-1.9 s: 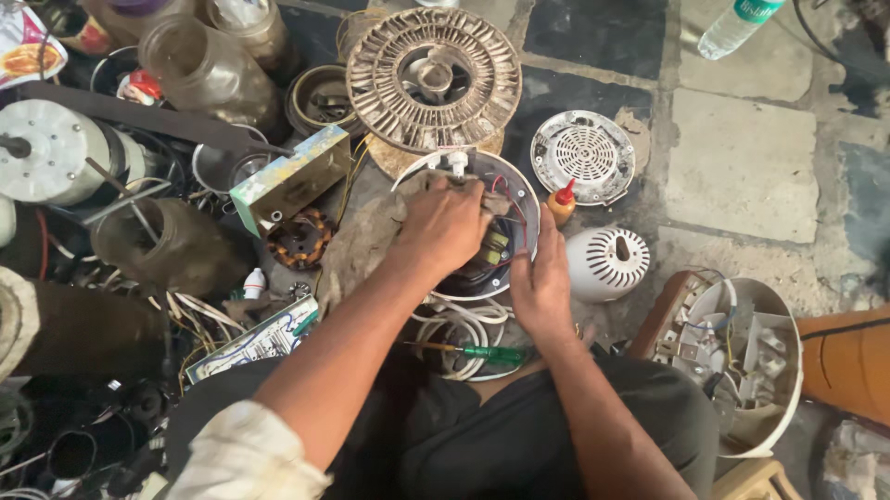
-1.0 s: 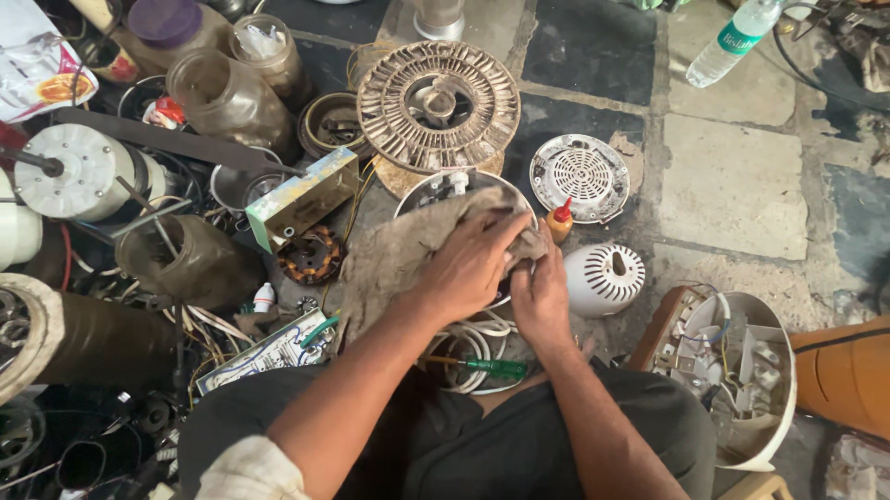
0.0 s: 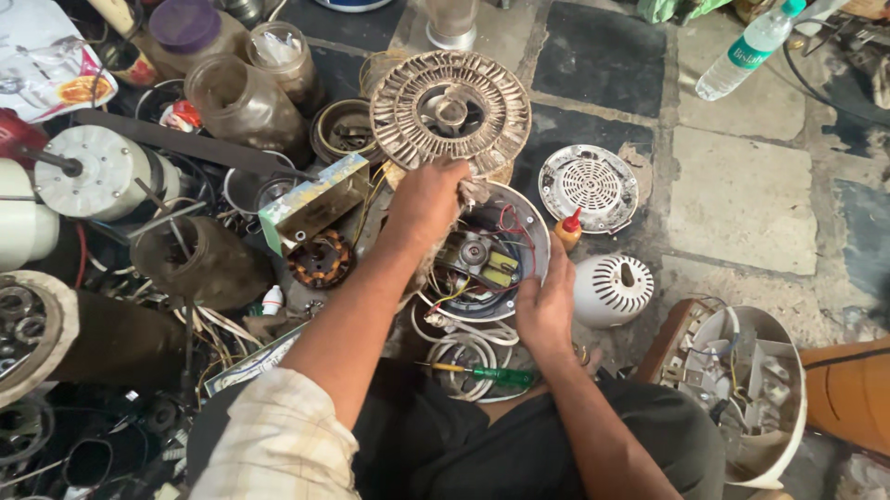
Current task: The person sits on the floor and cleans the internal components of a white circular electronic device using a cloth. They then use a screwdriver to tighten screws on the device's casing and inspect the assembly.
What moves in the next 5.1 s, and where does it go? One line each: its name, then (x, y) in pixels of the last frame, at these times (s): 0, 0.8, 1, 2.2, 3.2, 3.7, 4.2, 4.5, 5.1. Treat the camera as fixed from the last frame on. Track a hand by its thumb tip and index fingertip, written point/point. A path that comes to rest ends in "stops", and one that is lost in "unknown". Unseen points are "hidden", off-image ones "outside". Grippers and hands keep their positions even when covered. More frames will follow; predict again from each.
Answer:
dirty beige cloth: (438, 229) (428, 369) (435, 435) (556, 303) (561, 301) (560, 303) (556, 342) (535, 350) (477, 419)
left hand: (448, 188)/(464, 176) (437, 365)/(426, 358) (454, 454)/(454, 438) (419, 245)/(416, 210) (422, 247)/(424, 206) (422, 242)/(418, 205) (424, 233)/(418, 203) (421, 238)/(416, 205) (419, 241)/(414, 208)
right hand: (534, 279)/(555, 235) (530, 279)/(550, 235) (526, 287)/(557, 251) (531, 219)/(534, 196) (486, 189)/(496, 178) (521, 174)/(526, 153) (545, 229)/(558, 220) (463, 352)/(457, 323) (486, 349)/(491, 325)

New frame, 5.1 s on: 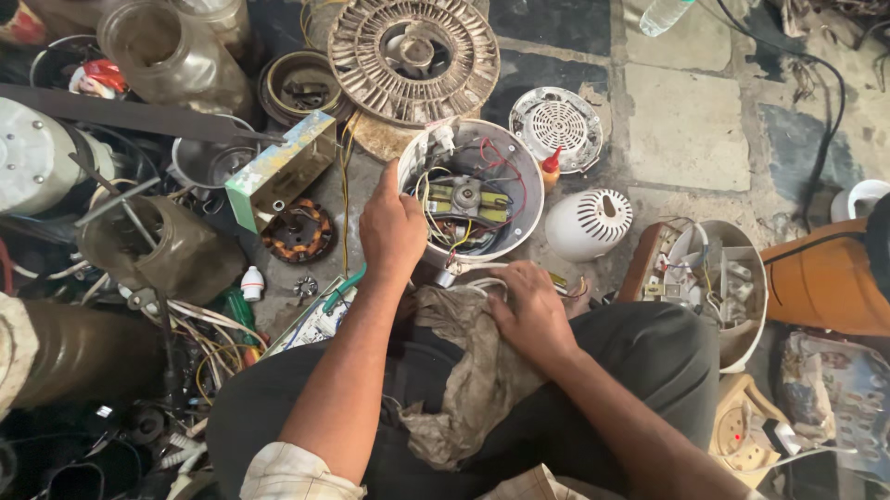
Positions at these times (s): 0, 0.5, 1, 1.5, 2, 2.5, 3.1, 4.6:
left hand: (404, 196)/(393, 160) (407, 195)/(394, 160) (384, 170)/(383, 145) (385, 160)/(376, 143) (396, 194)/(393, 139) stops
right hand: (492, 298)/(495, 273) (487, 284)/(494, 274) (540, 244)/(546, 249) (524, 145)/(545, 110) (511, 183)/(504, 130) (506, 184)/(500, 135) (505, 184)/(500, 135) (441, 209)/(452, 158)

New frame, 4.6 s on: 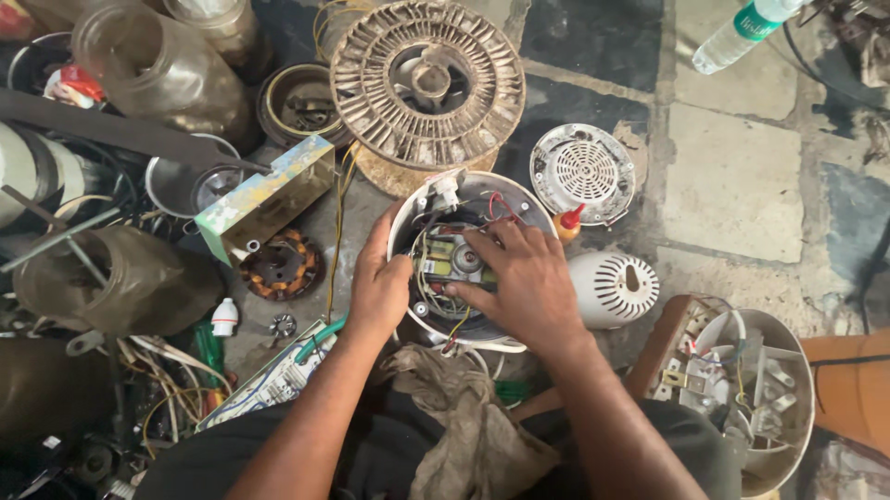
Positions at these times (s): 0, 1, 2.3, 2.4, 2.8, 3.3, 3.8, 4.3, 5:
white round motor housing: (473, 258) (479, 258) (480, 262) (478, 262) (479, 262) (468, 288) stops
white round vented cover: (583, 174) (583, 174) (667, 223) (669, 213) (692, 200) (733, 199) (333, 265) (323, 272) (295, 318)
yellow-handled screwdriver: (548, 344) (548, 344) (548, 344) (548, 344) (548, 344) (548, 344) (548, 344) (491, 357) (294, 401)
left hand: (402, 264)/(412, 202) (406, 255)/(409, 204) (406, 223)/(415, 215) (402, 224)/(412, 215) (402, 224)/(413, 215) (431, 330)/(431, 286) (191, 335)/(249, 276) (158, 313)/(206, 266) (133, 373)/(175, 308)
right hand: (451, 293)/(470, 235) (701, 186)/(710, 163) (692, 250)/(699, 221) (715, 244)/(708, 230) (731, 241)/(721, 222) (786, 252)/(806, 262) (579, 309)/(561, 297) (539, 345)/(538, 337) (310, 427)/(314, 372)

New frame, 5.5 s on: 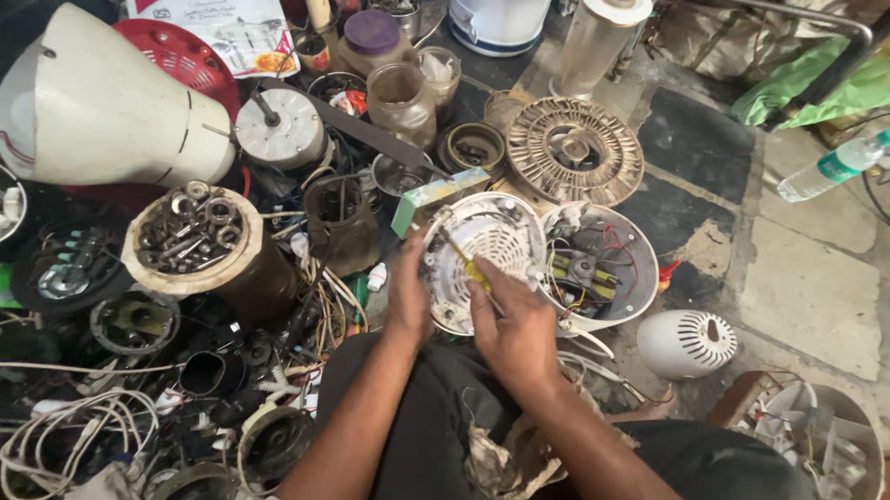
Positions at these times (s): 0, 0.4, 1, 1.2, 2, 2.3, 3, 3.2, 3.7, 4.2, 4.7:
yellow-handled screwdriver: (474, 272) (464, 261) (470, 260) (478, 249) (465, 255) (478, 252) (483, 260) (480, 265) (458, 298) (465, 293) (468, 276)
right hand: (471, 284)/(475, 258) (470, 287)/(470, 263) (476, 272)/(470, 249) (492, 262)/(483, 239) (474, 271)/(474, 246) (489, 268)/(485, 239) (484, 281)/(478, 252) (486, 276)/(486, 251) (473, 303)/(467, 279) (477, 306)/(466, 275) (475, 300)/(463, 266)

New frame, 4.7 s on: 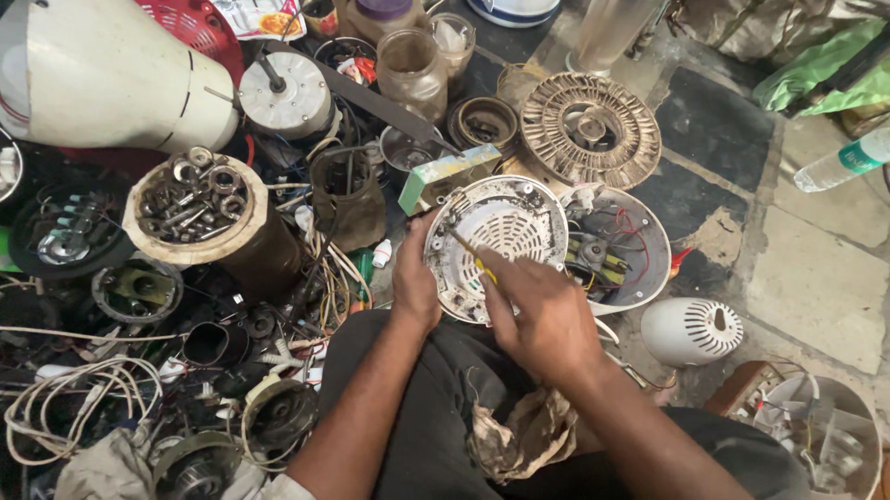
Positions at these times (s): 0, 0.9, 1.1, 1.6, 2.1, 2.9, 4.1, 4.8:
white round vented cover: (496, 249) (484, 247) (480, 241) (481, 240) (489, 241) (482, 241) (483, 246) (491, 255)
yellow-handled screwdriver: (481, 265) (473, 251) (465, 290) (554, 225) (537, 219) hidden (573, 228) (580, 222)
left hand: (416, 226)/(445, 209) (413, 229)/(437, 207) (407, 230)/(433, 206) (411, 232)/(432, 208) (427, 234)/(449, 214) (430, 232)/(447, 212) (396, 223)/(420, 218) (408, 223)/(435, 223)
right hand: (487, 290)/(476, 255) (480, 281)/(476, 242) (475, 297)/(469, 268) (540, 223)/(544, 208) (538, 220)/(526, 225) (507, 240)/(508, 215) (578, 242)/(579, 219) (589, 232)/(581, 212)

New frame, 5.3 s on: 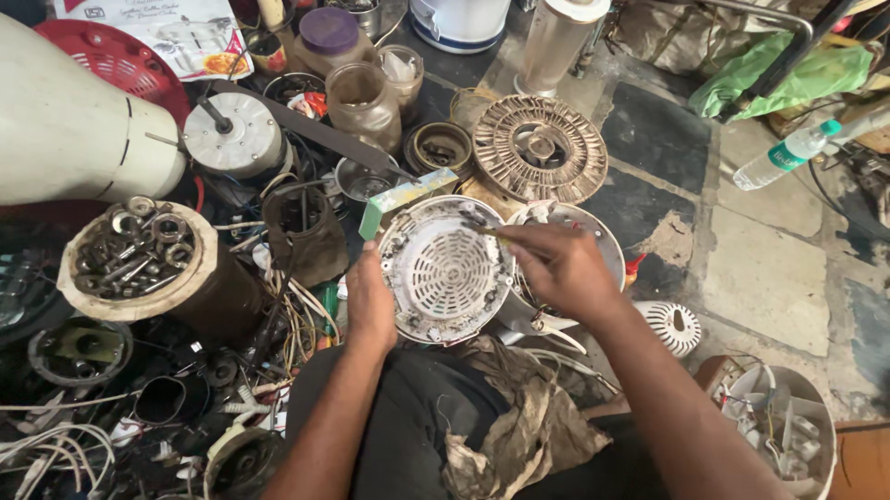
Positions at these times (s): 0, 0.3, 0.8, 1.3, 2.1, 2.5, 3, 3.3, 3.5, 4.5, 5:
white round vented cover: (446, 269) (448, 267) (451, 269) (450, 262) (452, 269) (449, 266) (430, 256) (428, 256) (433, 258) (415, 255) (415, 248)
yellow-handled screwdriver: (502, 235) (514, 234) (494, 239) (530, 233) (522, 253) (515, 253) (520, 271) (487, 252) (497, 245) (495, 254) (482, 269)
left hand: (369, 246)/(398, 243) (365, 245)/(391, 237) (367, 249)/(394, 246) (360, 245)/(382, 246) (361, 247)/(389, 242) (361, 247)/(384, 245) (340, 239)/(365, 231) (339, 240)/(361, 232) (341, 244)/(357, 238) (331, 248)/(363, 232) (331, 245)/(359, 220)
right hand: (514, 249)/(505, 230) (516, 247)/(508, 222) (507, 254)/(495, 229) (532, 241)/(526, 219) (528, 263)/(528, 239) (529, 267)/(528, 244) (534, 283)/(525, 257) (501, 284)/(498, 259) (503, 273)/(502, 248) (503, 282)/(495, 253) (489, 303)/(478, 272)

